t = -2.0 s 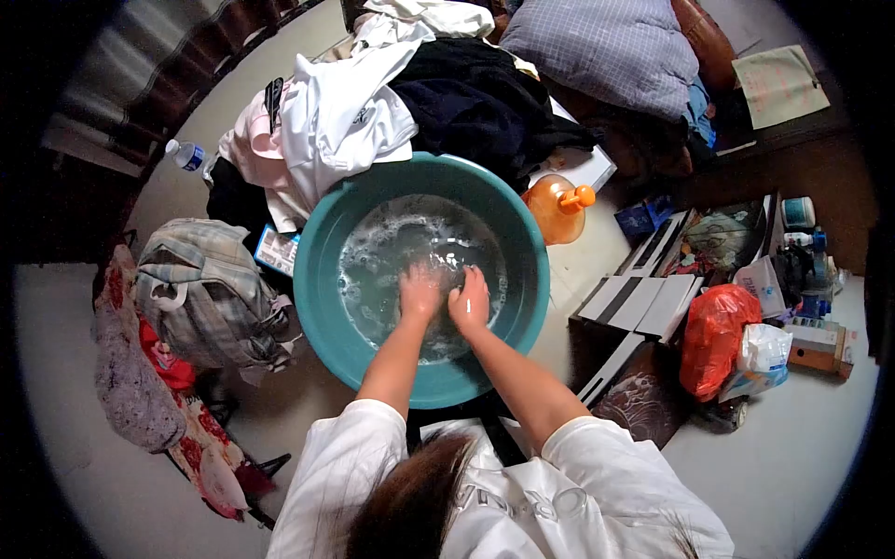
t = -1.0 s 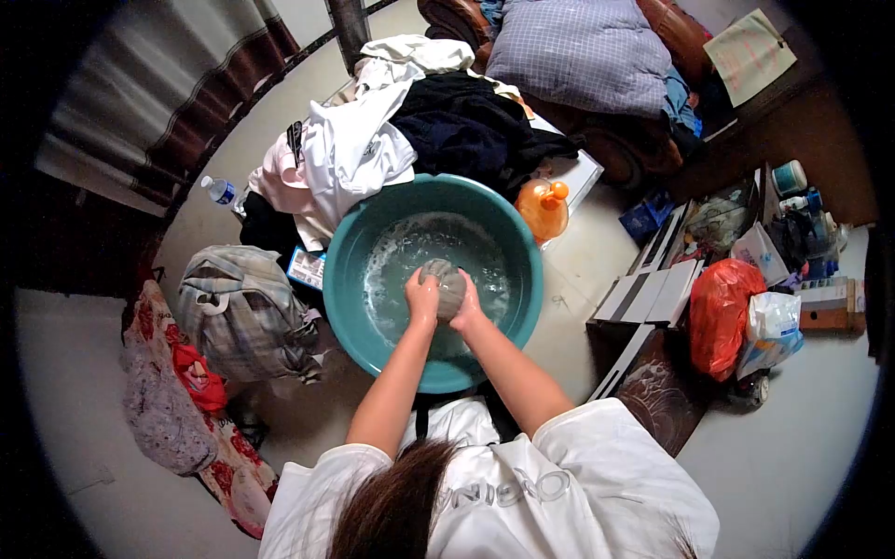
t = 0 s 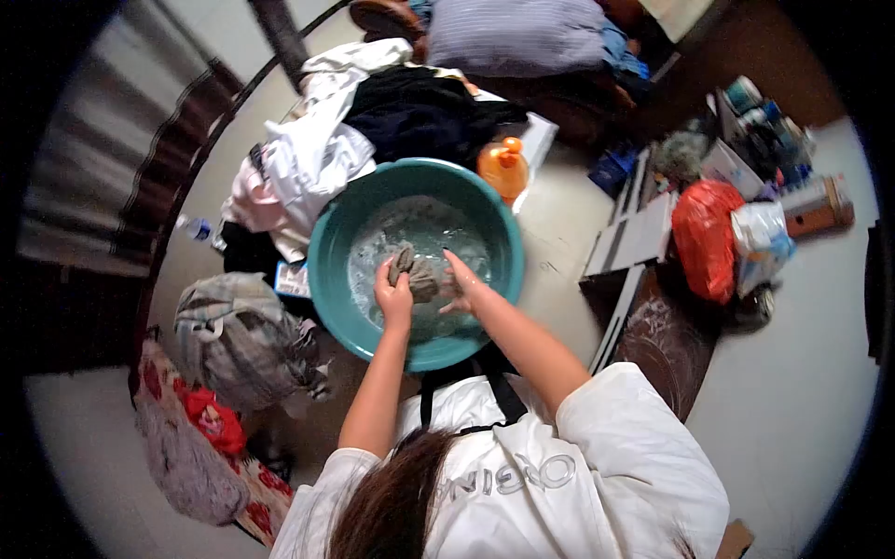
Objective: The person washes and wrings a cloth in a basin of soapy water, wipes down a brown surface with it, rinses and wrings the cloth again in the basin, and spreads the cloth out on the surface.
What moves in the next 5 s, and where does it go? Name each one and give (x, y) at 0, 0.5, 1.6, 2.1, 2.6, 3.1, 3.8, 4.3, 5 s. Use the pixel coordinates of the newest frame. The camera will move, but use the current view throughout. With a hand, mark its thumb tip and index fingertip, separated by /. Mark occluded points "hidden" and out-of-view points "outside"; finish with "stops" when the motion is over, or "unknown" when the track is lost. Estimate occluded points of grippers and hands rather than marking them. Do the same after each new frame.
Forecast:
grey cleaning cloth: (414, 275) (565, 300) (596, 458) (615, 466) (633, 468) (657, 459) (627, 449) (608, 433) (609, 417)
left hand: (407, 275)/(400, 258) (548, 350)/(572, 335) (611, 393)/(627, 383) (619, 399)/(633, 390) (620, 387)/(631, 376) (629, 383)/(638, 370) (630, 380)/(639, 369) (621, 368)/(631, 352) (628, 369)/(635, 352)
right hand: (443, 249)/(439, 273) (575, 297)/(557, 287) (604, 457)/(601, 479) (618, 464)/(613, 483) (640, 467)/(643, 482) (655, 458)/(669, 458) (620, 450)/(636, 450) (609, 433)/(603, 451) (605, 428)/(600, 423)

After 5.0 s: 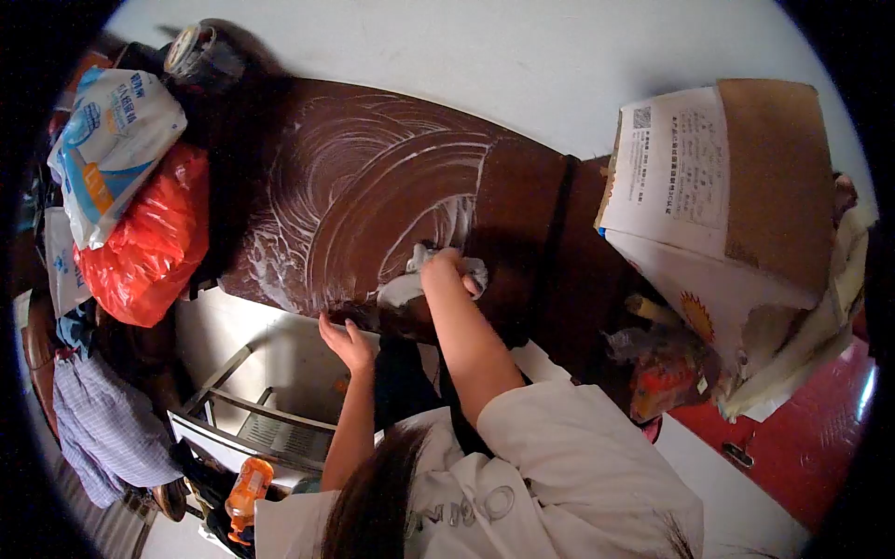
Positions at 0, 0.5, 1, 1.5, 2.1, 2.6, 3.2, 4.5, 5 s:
grey cleaning cloth: (434, 274) (442, 232) (458, 216) (494, 187) (475, 152) (463, 144) (436, 272) (452, 141) (443, 185)
left hand: (348, 320)/(321, 313) (333, 296)/(305, 291) (314, 288)/(287, 284) (315, 286)/(290, 279) (316, 287)/(293, 281) (316, 288)/(293, 281) (315, 288)/(295, 280) (339, 331)/(315, 319) (343, 342)/(321, 328)
right hand: (448, 290)/(444, 281) (471, 242)/(469, 229) (480, 223)/(486, 204) (490, 157)/(528, 155) (471, 157)/(475, 123) (466, 148)/(447, 121) (430, 284)/(427, 247) (444, 142)/(458, 112) (446, 199)/(415, 182)

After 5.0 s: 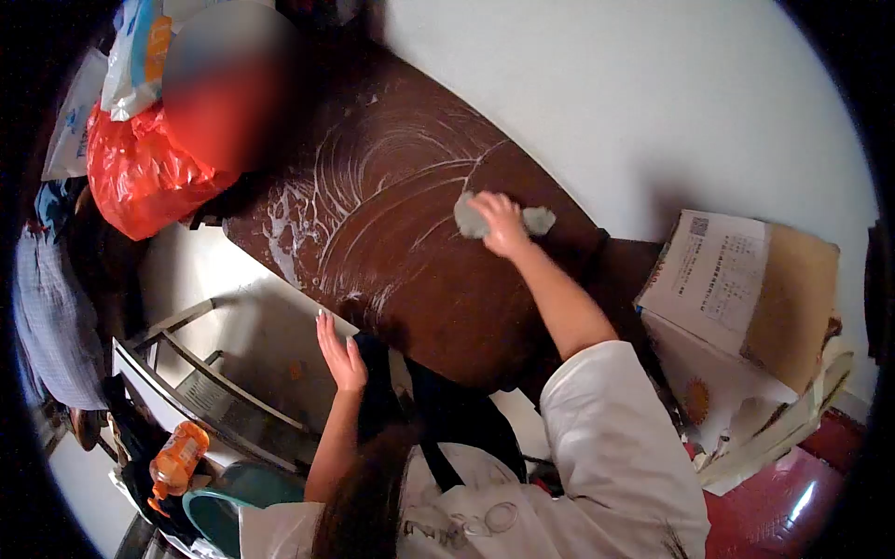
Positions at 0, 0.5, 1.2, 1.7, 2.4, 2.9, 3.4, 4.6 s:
grey cleaning cloth: (495, 217) (436, 332) (248, 516) (275, 541) (278, 492) (281, 503) (279, 517) (271, 500)
left hand: (348, 337)/(328, 314) (337, 350)/(319, 326) (262, 555)/(258, 514) (281, 542)/(270, 535) (286, 496)/(267, 495) (289, 502)/(271, 494) (278, 516)/(259, 512) (274, 496)/(258, 493)
right hand: (491, 230)/(470, 203) (425, 346)/(403, 334) (249, 515)/(237, 512) (281, 543)/(252, 532) (279, 540)/(259, 540) stops

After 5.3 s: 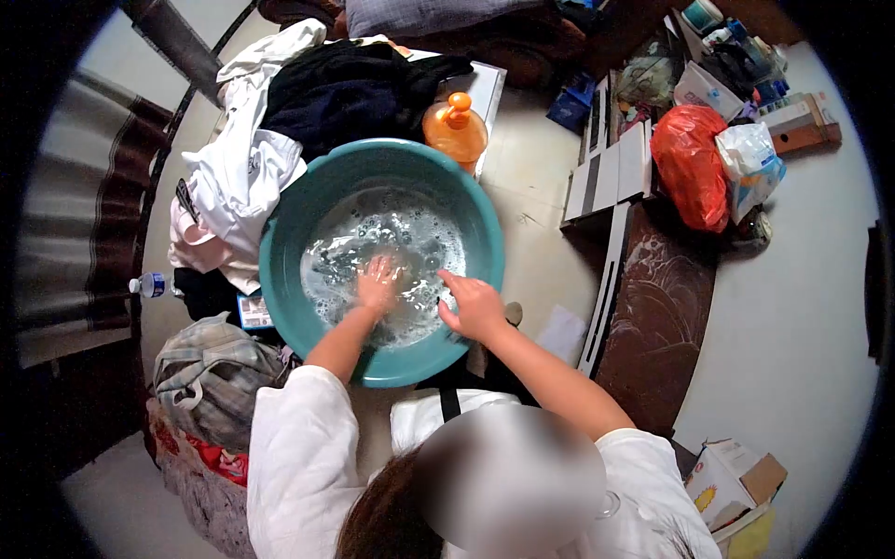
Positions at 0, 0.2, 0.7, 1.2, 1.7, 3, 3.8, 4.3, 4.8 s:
grey cleaning cloth: (386, 275) (395, 264) (382, 287) (384, 280) (384, 296) (399, 281) (403, 290) (408, 310) (420, 283)
left hand: (399, 294)/(401, 268) (405, 266)/(402, 258) (394, 302)/(396, 282) (371, 255)/(359, 244) (386, 308)/(387, 291) (415, 293)/(411, 287) (421, 315)/(424, 304) (422, 327)/(416, 324) (421, 298)/(399, 256)
right hand: (444, 304)/(442, 273) (443, 303)/(443, 272) (443, 303)/(444, 271) (406, 284)/(422, 265) (381, 273)/(364, 281) (393, 253)/(374, 262) (411, 240)/(396, 248) (397, 267)/(382, 284) (430, 250)/(416, 244)

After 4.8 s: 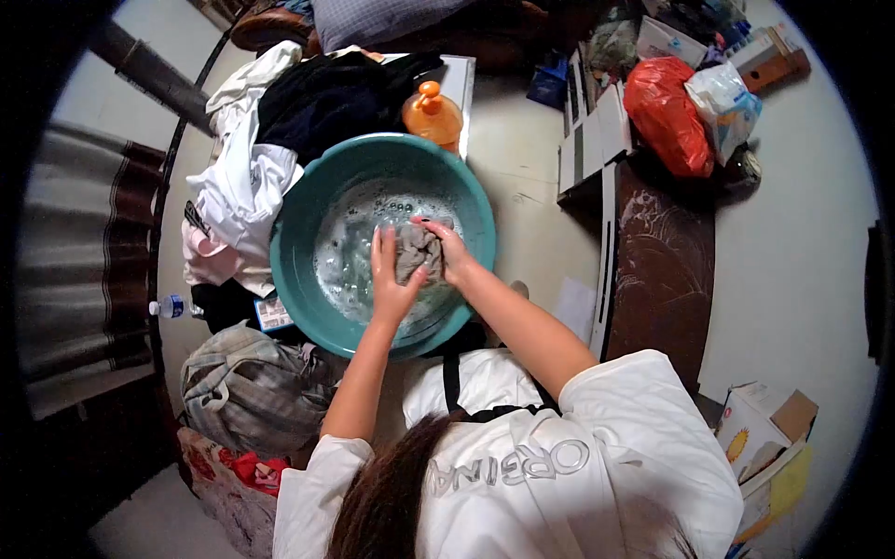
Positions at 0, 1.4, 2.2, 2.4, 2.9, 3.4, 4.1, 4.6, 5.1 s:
grey cleaning cloth: (418, 253) (670, 347) (643, 351) (637, 350) (643, 349) (656, 344) (633, 346) (686, 340) (693, 316)
left hand: (420, 265)/(395, 229) (667, 329)/(666, 323) (627, 338)/(641, 327) (622, 345)/(636, 337) (636, 341)/(650, 329) (645, 340)/(656, 326) (619, 341)/(633, 323) (679, 337)/(688, 321) (680, 329)/(690, 314)
right hand: (424, 223)/(411, 221) (666, 362)/(667, 360) (634, 358)/(650, 373) (625, 356)/(639, 376) (639, 349)/(648, 372) (648, 345)/(658, 367) (629, 349)/(640, 372) (684, 343)/(693, 366) (697, 315)/(704, 318)

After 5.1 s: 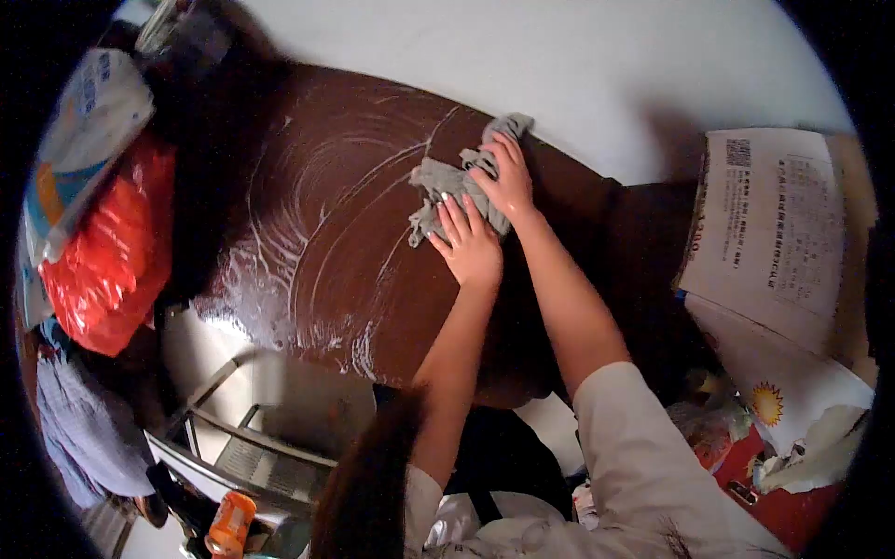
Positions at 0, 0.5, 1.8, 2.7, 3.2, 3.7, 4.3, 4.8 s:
grey cleaning cloth: (468, 182) (364, 223) (323, 307) (289, 295) (279, 284) (276, 291) (270, 256) (278, 212)
left hand: (484, 226)/(462, 195) (402, 260)/(367, 241) (346, 356)/(312, 338) (274, 310)/(244, 337) (259, 277)/(216, 285) (273, 301)/(231, 306) (252, 244)/(205, 240) (267, 199)/(224, 175)
right hand: (472, 170)/(485, 148) (374, 215)/(361, 195) (335, 319)/(329, 296) (307, 307)/(316, 271) (292, 289)/(328, 239) (306, 306)/(330, 255) (278, 276)/(318, 233) (286, 233)/(336, 197)

